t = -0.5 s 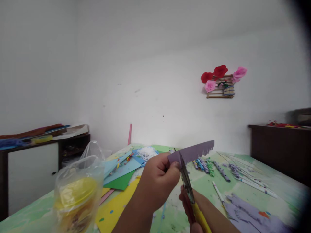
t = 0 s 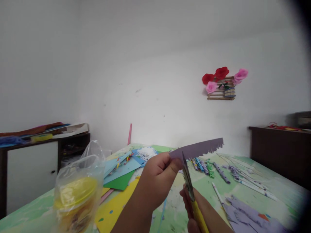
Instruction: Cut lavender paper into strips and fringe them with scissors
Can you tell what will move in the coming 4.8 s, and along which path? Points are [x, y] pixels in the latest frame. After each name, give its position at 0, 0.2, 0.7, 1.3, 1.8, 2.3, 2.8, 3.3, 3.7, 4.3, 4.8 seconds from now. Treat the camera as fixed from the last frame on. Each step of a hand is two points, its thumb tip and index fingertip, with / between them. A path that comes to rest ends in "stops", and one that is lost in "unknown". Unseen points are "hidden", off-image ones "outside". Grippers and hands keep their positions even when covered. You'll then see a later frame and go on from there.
yellow and red handled scissors: [194, 203] [193, 203] [194, 201] [194, 201] [197, 198] [227, 178] [245, 180] [223, 205] [226, 180] outside hidden
fringed lavender paper strip: [197, 150] [191, 147] [203, 156] [197, 146] [194, 148] [178, 150] [215, 181] [204, 188] [198, 195] [211, 211] outside
left hand: [181, 159]/[179, 172] [178, 157]/[176, 171] [181, 164]/[180, 177] [180, 158]/[176, 169] [176, 157]/[169, 169] [168, 155]/[161, 165] [199, 183]/[202, 185] [220, 196]/[211, 184] [207, 186]/[209, 185] [225, 214]/[226, 209] outside
right hand: [178, 220]/[175, 188] [181, 219]/[177, 189] [182, 214]/[181, 198] [180, 212]/[184, 203] [191, 210]/[182, 196] [215, 174]/[207, 179] [217, 177]/[222, 179] [200, 198]/[201, 208] [207, 194]/[219, 183] outside unknown

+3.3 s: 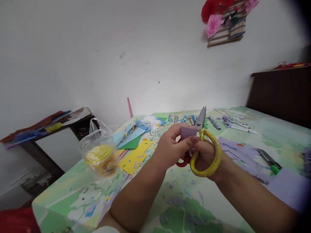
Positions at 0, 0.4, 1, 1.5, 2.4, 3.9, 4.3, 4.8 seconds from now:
yellow and red handled scissors: [201, 141] [210, 125] [239, 177] [301, 223] hidden [266, 222] [261, 202] [252, 200]
fringed lavender paper strip: [188, 133] [183, 139] [194, 147] [216, 165] outside [182, 180] [185, 166] [190, 167]
left hand: [198, 136]/[195, 130] [190, 131]/[193, 131] [203, 146]/[205, 143] [225, 173]/[232, 178] outside [200, 177]/[197, 189] [199, 159]/[201, 165] [202, 160]/[206, 168]
right hand: [184, 140]/[185, 146] [193, 138]/[204, 129] [224, 180]/[231, 168] [265, 222]/[284, 201] outside [234, 218]/[251, 207] [239, 204]/[244, 181] [230, 201]/[240, 185]

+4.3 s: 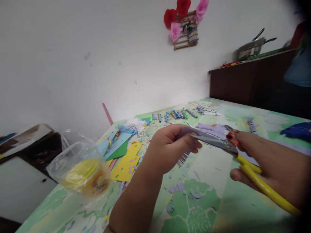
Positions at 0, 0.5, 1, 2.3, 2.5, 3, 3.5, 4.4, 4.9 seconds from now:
yellow and red handled scissors: [239, 157] [233, 158] [226, 154] [222, 150] [225, 150] [233, 151] [239, 156] [239, 155] [239, 160]
fringed lavender paper strip: [186, 146] [189, 146] [186, 140] [179, 143] [181, 143] [182, 145] stops
left hand: [196, 136]/[198, 140] [197, 138]/[202, 142] [196, 137]/[198, 142] [190, 133]/[190, 138] [189, 134]/[191, 137] [195, 135]/[195, 136] [199, 140]/[198, 140] [198, 139]/[194, 141] [195, 142]/[193, 142]
right hand: [226, 164]/[225, 147] [220, 165]/[223, 152] [215, 160]/[221, 153] [216, 157]/[215, 146] [219, 158]/[213, 139] [224, 159]/[223, 140] [229, 165]/[224, 147] [229, 163]/[228, 147] [230, 171]/[224, 152]

